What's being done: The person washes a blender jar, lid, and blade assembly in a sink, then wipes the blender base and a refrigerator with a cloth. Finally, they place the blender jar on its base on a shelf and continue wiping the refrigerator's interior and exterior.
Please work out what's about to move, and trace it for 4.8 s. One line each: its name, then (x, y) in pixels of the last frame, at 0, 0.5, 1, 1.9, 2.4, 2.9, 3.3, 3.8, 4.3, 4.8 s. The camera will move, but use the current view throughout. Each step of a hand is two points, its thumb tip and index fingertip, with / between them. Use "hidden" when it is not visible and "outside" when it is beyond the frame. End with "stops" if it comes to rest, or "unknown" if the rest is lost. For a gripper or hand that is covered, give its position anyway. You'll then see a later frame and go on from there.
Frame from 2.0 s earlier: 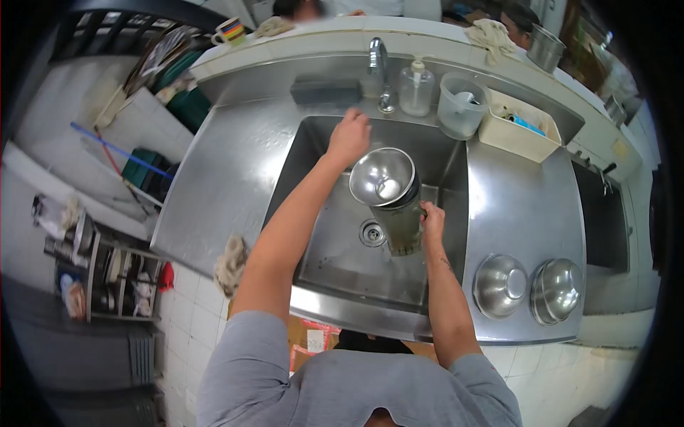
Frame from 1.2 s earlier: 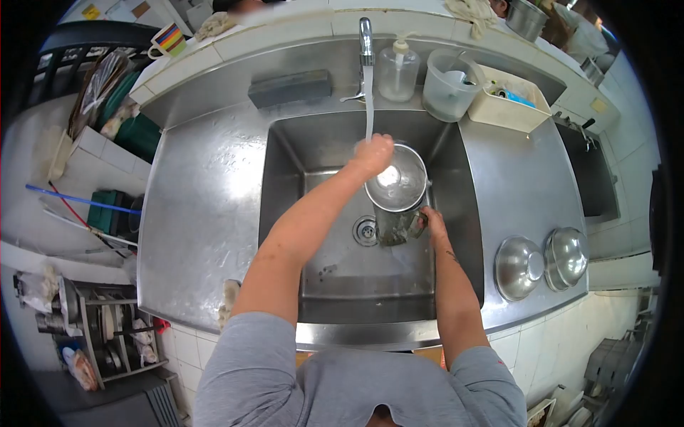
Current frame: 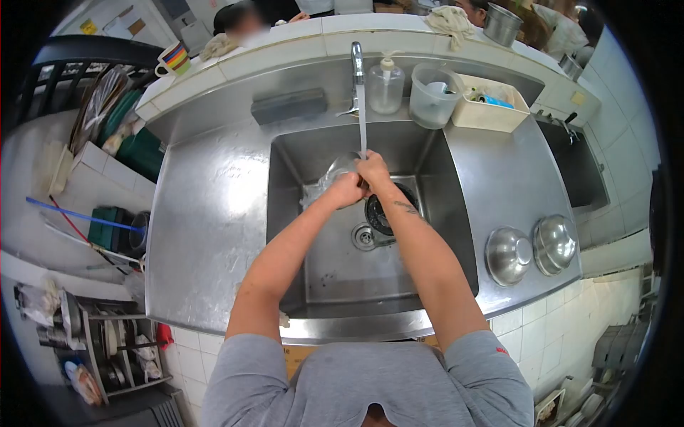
steel bowl: (342, 173) (350, 180) (341, 174) (335, 162) (331, 192) (436, 199) (515, 248) hidden hidden hidden
steel bowl: hidden hidden hidden (366, 167) (354, 171) (446, 192) (522, 247) (517, 243) stops
black blender lid: (387, 210) (387, 210) (387, 210) (387, 210) (387, 210) (387, 210) (387, 210) (387, 210) (383, 195) (325, 170)
green scouring sponge: hidden hidden hidden hidden hidden hidden hidden hidden (381, 119) (327, 151)
left hand: (365, 190)/(362, 187) (375, 180)/(371, 183) (362, 147)/(356, 148) (351, 170)/(352, 162) (313, 171)/(314, 170) (418, 187)/(424, 183) (509, 228)/(512, 234) (441, 84)/(433, 79) (369, 114)/(366, 112) (330, 152)/(321, 148)
right hand: (359, 160)/(361, 152) (379, 158)/(366, 158) (375, 152)/(357, 161) (366, 155)/(367, 151) (355, 157)/(344, 144) (443, 212)/(438, 192) (509, 266)/(520, 242) (454, 240)/(457, 219) (388, 183)/(388, 166) (335, 143)/(343, 143)

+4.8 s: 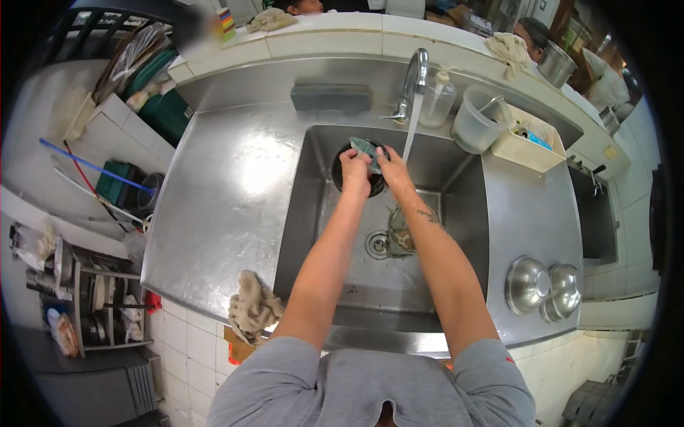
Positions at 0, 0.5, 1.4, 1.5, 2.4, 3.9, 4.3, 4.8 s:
clear blender jar: (406, 230) (406, 230) (406, 230) (406, 230) (406, 230) (383, 221) stops
black blender lid: (358, 171) (375, 203) (399, 194) (396, 198) (415, 164) (517, 178) stops
green scouring sponge: (364, 153) (373, 170) (388, 203) (387, 173) (388, 188) (404, 220) (402, 219) (394, 237)
left hand: (368, 155)/(359, 148) (377, 186)/(378, 183) (380, 195)/(387, 195) (376, 174)/(386, 165) (385, 178)/(386, 177) (405, 213)/(401, 209) (397, 205)/(394, 205) (385, 240)/(387, 233)
right hand: (376, 147)/(382, 148) (380, 174)/(383, 173) (409, 168)/(409, 167) (407, 167)/(406, 169) (431, 164)/(417, 143) (402, 225)/(409, 206) (401, 231)/(405, 208) (401, 230)/(396, 217)

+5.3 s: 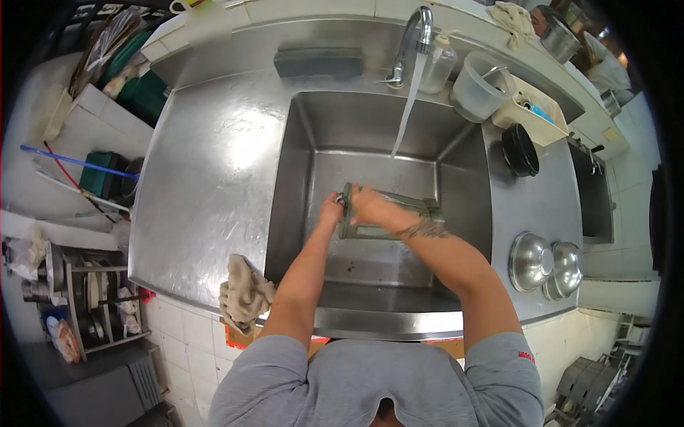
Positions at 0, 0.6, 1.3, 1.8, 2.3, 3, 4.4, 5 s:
clear blender jar: (390, 216) (376, 198) (356, 216) (374, 202) (373, 201) (367, 168) (388, 168) (399, 212)
green scouring sponge: (340, 200) (341, 182) hidden hidden hidden hidden (395, 171) (372, 165)
left hand: (339, 202)/(336, 196) (338, 174)/(336, 173) (366, 217)/(365, 215) (381, 202)/(381, 197) (373, 206)/(371, 204) (390, 172)/(393, 169) (393, 164)/(395, 155) (371, 168)/(374, 160)
right hand: (355, 220)/(354, 188) (371, 195)/(363, 166) (383, 207)/(376, 187) (399, 194)/(391, 178) (400, 197)/(398, 181) (392, 166)/(396, 163) (366, 195)/(372, 191) (452, 202)/(443, 210)

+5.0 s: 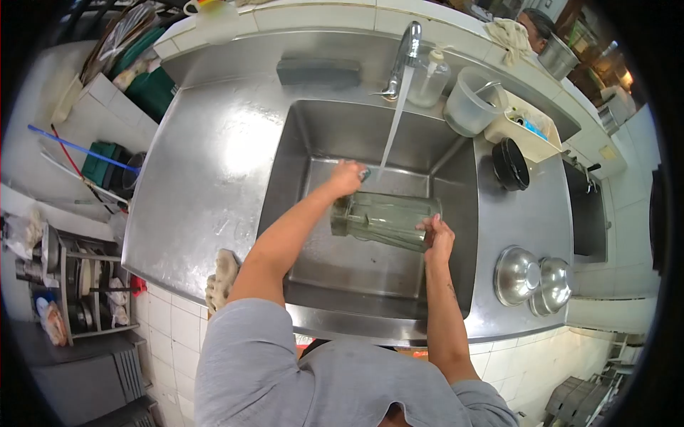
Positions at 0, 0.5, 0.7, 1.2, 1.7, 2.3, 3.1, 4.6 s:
clear blender jar: (385, 220) (374, 186) (368, 184) (366, 182) (373, 210) (378, 201) (414, 176) (353, 195)
green scouring sponge: (363, 174) (379, 206) (385, 219) (336, 208) hidden hidden (496, 99) hidden
left hand: (361, 177)/(365, 169) (333, 182)/(334, 178) (373, 204)/(377, 200) (337, 196)/(335, 190) (357, 227)/(361, 229) (378, 216)/(381, 211) (471, 94)/(460, 86) (397, 211)/(380, 204)
right hand: (438, 213)/(429, 220) (426, 201)/(417, 202) (414, 177)/(403, 185) (370, 209)/(370, 204) (393, 210)/(395, 194) (386, 198)/(387, 182) (386, 151)/(385, 144) (400, 160)/(395, 170)

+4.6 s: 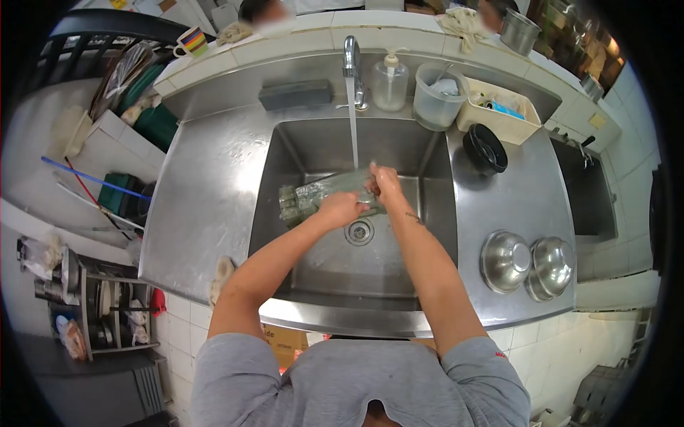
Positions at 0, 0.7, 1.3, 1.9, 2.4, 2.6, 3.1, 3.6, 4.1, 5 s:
clear blender jar: (324, 197) (332, 231) (182, 183) (153, 167) (164, 157) stops
black blender lid: (484, 149) (431, 152) (340, 149) (345, 172) (327, 192) (304, 202) (261, 202) (165, 224) stops
beige cloth: (222, 280) (222, 280) (222, 280) (222, 280) (222, 280) (222, 280) (222, 280) (223, 295) (284, 184) (346, 167)
left hand: (368, 208)/(353, 204) (364, 205)/(346, 194) (263, 200)/(268, 190) (191, 183)/(195, 179) (270, 184)/(264, 178) (281, 192)/(291, 199) (240, 212)/(234, 194) (159, 232)/(152, 219) (221, 192)/(223, 185) (375, 151)/(372, 145)
right hand: (369, 163)/(367, 172) (423, 186)/(425, 164) (326, 162)/(335, 151) (338, 156)/(342, 155) (309, 218)/(311, 205) (290, 233)/(290, 219) (258, 219)/(245, 206) (228, 285)/(211, 276) (282, 177)/(285, 177) (365, 139)/(351, 145)

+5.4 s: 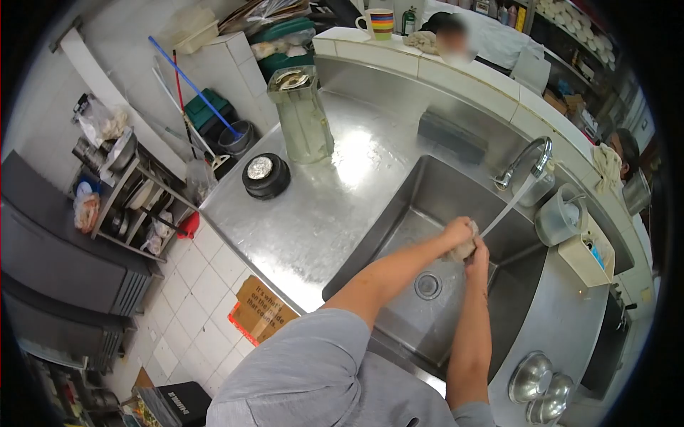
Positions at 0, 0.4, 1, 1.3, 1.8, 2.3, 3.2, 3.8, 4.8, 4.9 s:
beige cloth: (465, 243) (451, 264) (436, 227) (469, 231) (481, 254) (470, 238) (472, 226) (476, 240) (420, 246) (425, 244)
left hand: (476, 229)/(473, 226) (468, 235)/(466, 233) (376, 142)/(371, 142) (460, 212)/(465, 227) (495, 231)/(492, 227) (497, 218)/(491, 212) (487, 207)/(479, 206) (473, 249)/(475, 231) (428, 257)/(431, 252) (432, 259)/(432, 254)
right hand: (478, 233)/(472, 228) (470, 240)/(459, 238) (456, 212)/(454, 209) (494, 210)/(482, 209) (494, 244)/(488, 240) (484, 220)/(484, 219) (468, 244)/(472, 241) (495, 231)/(479, 228) (428, 215)/(426, 201) (434, 219)/(429, 212)

